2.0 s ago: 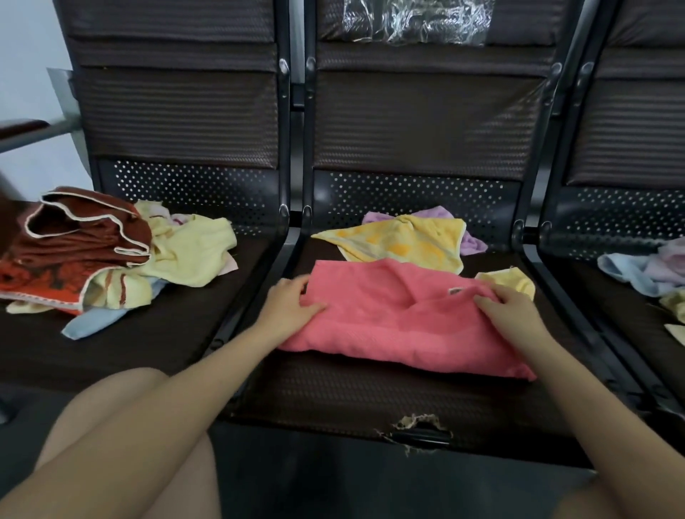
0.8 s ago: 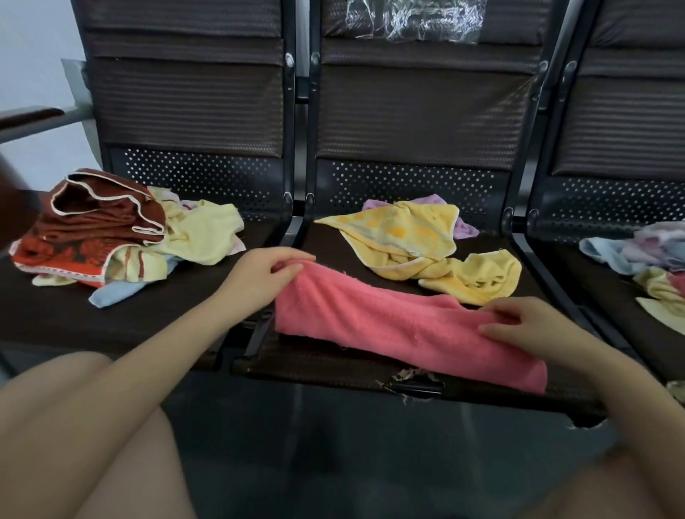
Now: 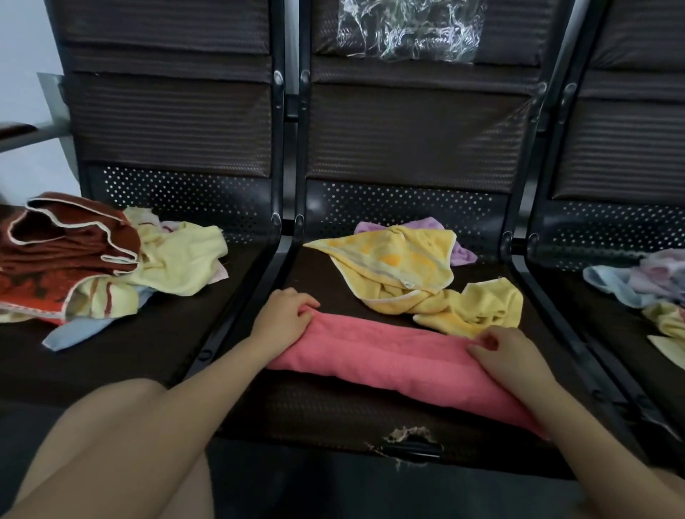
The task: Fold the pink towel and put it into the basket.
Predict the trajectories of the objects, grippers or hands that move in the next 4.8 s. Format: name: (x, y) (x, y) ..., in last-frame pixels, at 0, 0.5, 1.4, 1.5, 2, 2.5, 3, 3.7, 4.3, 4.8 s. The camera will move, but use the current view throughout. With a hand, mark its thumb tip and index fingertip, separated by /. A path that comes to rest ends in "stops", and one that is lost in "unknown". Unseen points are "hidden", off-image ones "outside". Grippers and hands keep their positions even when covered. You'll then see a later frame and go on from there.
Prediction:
pink towel: (398, 362) (401, 365) (383, 228) (380, 214) (398, 314) (379, 357) (386, 359) (375, 341) (370, 343) (367, 341)
left hand: (312, 307)/(319, 301) (306, 319)/(314, 306) (188, 24)/outside outside (227, 130)/(246, 109) (279, 243)/(289, 232) (292, 263)/(284, 254) (271, 343)/(276, 313) (245, 364)/(255, 336) (251, 367)/(254, 335)
right hand: (465, 346)/(473, 348) (461, 350)/(459, 344) (596, 124)/(578, 91) (613, 83)/(608, 48) (521, 150)/(504, 137) (452, 255)/(444, 246) (431, 257)/(443, 254) (368, 434)/(361, 386) (386, 441)/(361, 395) (374, 440)/(359, 408)

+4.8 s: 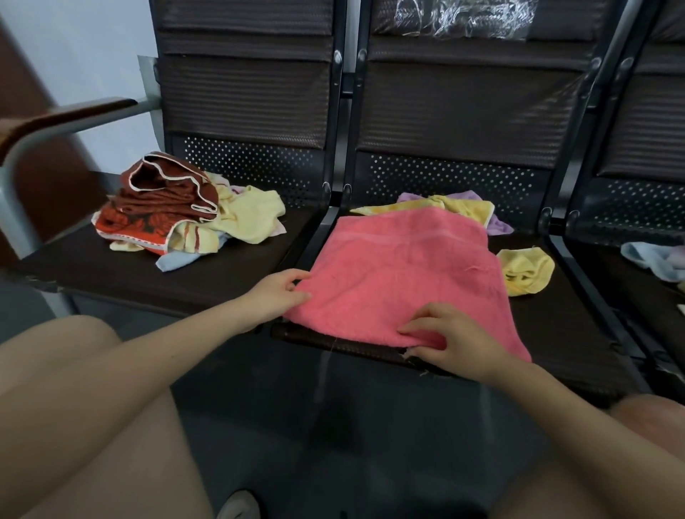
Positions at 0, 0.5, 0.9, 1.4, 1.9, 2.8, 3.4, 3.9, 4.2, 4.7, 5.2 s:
pink towel: (407, 278) (406, 282) (405, 271) (410, 271) (413, 274) (416, 301) (414, 275) (410, 263) (411, 277) stops
left hand: (311, 291)/(313, 270) (305, 311)/(320, 281) (395, 334)/(402, 308) (337, 312)/(356, 296) (308, 322)/(326, 297) (330, 281)/(344, 271) (339, 221)/(348, 212) (335, 211)/(338, 200) (342, 244)/(333, 226) (341, 265)/(325, 250) (326, 282)/(333, 263)
right hand: (408, 353)/(397, 329) (430, 365)/(411, 339) (427, 325)/(421, 323) (439, 335)/(435, 320) (500, 328)/(497, 330) (525, 304)/(504, 296) (514, 230)/(494, 225) (510, 230)/(499, 221) (490, 248)/(499, 238) (484, 266)/(495, 257) (494, 276)/(499, 255)

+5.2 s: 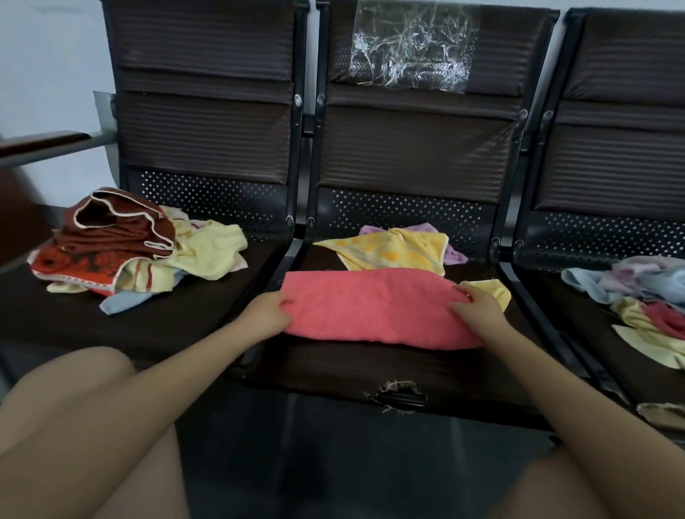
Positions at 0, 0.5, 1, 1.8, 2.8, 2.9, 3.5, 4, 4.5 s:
pink towel: (377, 308) (364, 327) (349, 329) (351, 332) (364, 321) (378, 324) (352, 327) (342, 322) (329, 274)
left hand: (287, 318)/(294, 298) (284, 322)/(281, 296) (319, 309)/(324, 293) (359, 300)/(364, 277) (336, 304)/(335, 288) (331, 305)/(332, 290) (336, 313)/(329, 283) (327, 312)/(316, 287) (307, 261)/(303, 245)
right hand: (450, 305)/(453, 285) (447, 295)/(448, 280) (371, 301)/(358, 272) (387, 310)/(394, 286) (395, 289)/(392, 262) (404, 291)/(398, 263) (369, 314)/(373, 296) (343, 309)/(359, 291) (330, 252)/(322, 200)

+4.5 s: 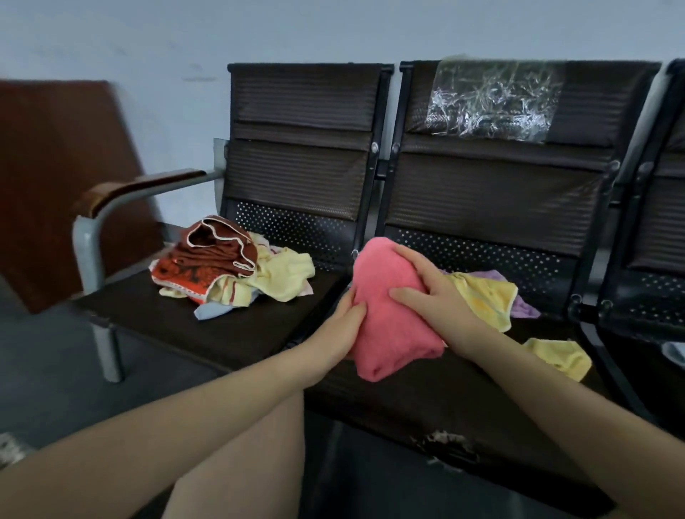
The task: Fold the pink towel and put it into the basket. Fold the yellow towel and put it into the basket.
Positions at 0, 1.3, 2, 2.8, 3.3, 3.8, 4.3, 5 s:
pink towel: (387, 312) outside outside outside hidden hidden hidden hidden
yellow towel with orange patterned border: (488, 302) (488, 302) (488, 302) (488, 302) (466, 321) (470, 321) (438, 324) (451, 339)
left hand: (368, 297)/(366, 282) outside outside (342, 316)/(345, 296) (435, 337)/(438, 324) (455, 331)/(461, 321) (362, 307)/(362, 307) (414, 341)/(403, 332)
right hand: (391, 292)/(388, 244) outside outside/(11, 514) (412, 311)/(413, 306) (533, 342)/(532, 341) (527, 354)/(541, 340) (434, 362)/(419, 338) (497, 357)/(511, 346)

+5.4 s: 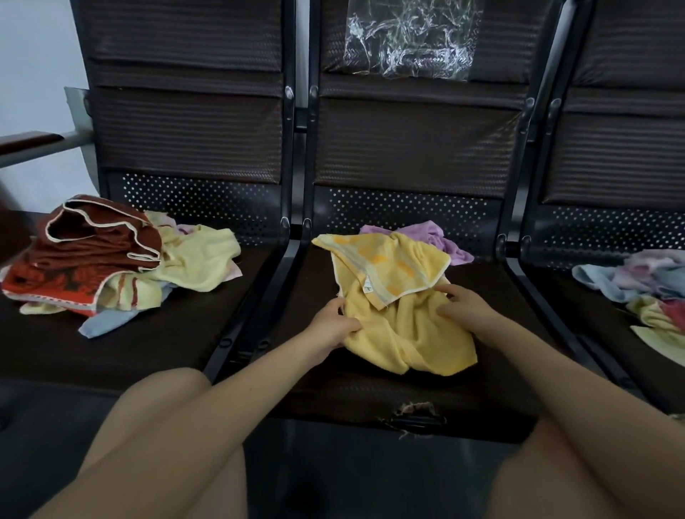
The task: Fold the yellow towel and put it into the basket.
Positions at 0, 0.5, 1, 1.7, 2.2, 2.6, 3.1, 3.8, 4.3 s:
yellow towel with orange patterned border: (398, 302) (386, 307) (386, 356) (366, 349) (371, 352) (385, 344) (394, 351) stops
left hand: (361, 325)/(348, 299) (338, 288)/(348, 274) (324, 348)/(331, 322) (319, 307)/(314, 296) (338, 340)/(344, 325) (333, 314)/(335, 301) (357, 292)/(356, 274) (383, 310)/(398, 279) (324, 276)/(338, 263)
right hand: (439, 310)/(433, 287) (425, 294)/(417, 283) (468, 355)/(453, 335) (371, 350)/(362, 336) (383, 353)/(372, 347) (414, 273)/(409, 273) (445, 293)/(439, 278) (469, 272)/(461, 260) (474, 270)/(467, 258)

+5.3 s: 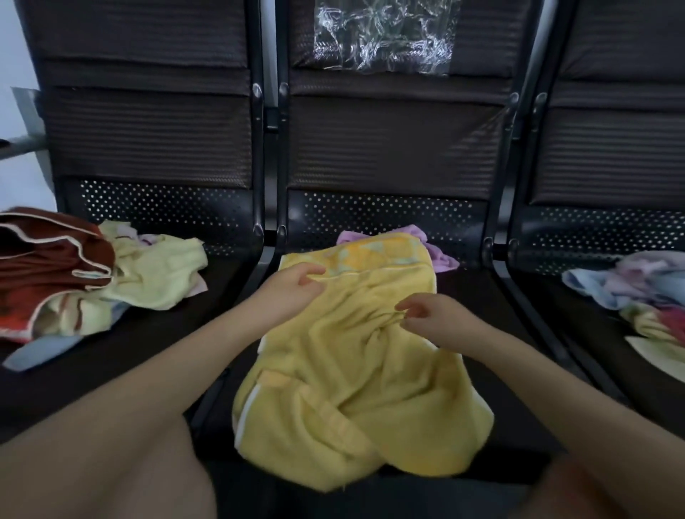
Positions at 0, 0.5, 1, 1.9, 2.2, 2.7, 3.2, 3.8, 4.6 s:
yellow towel with orange patterned border: (362, 358) (359, 356) (358, 328) (355, 325) (341, 333) (342, 321) (349, 311) (353, 342) (353, 351)
left hand: (326, 280)/(330, 267) (300, 368)/(286, 328) (260, 271)/(248, 247) (291, 381)/(296, 337) (297, 376)/(309, 337) (265, 327)/(277, 297) (274, 299)/(261, 275) (283, 353)/(287, 318) (266, 285)/(271, 271)
right hand: (399, 322)/(392, 309) (404, 359)/(407, 328) (438, 305)/(433, 288) (397, 380)/(378, 367) (371, 361)/(353, 353) (414, 317)/(401, 310) (425, 329)/(423, 309) (435, 364)/(418, 343) (455, 298)/(442, 296)

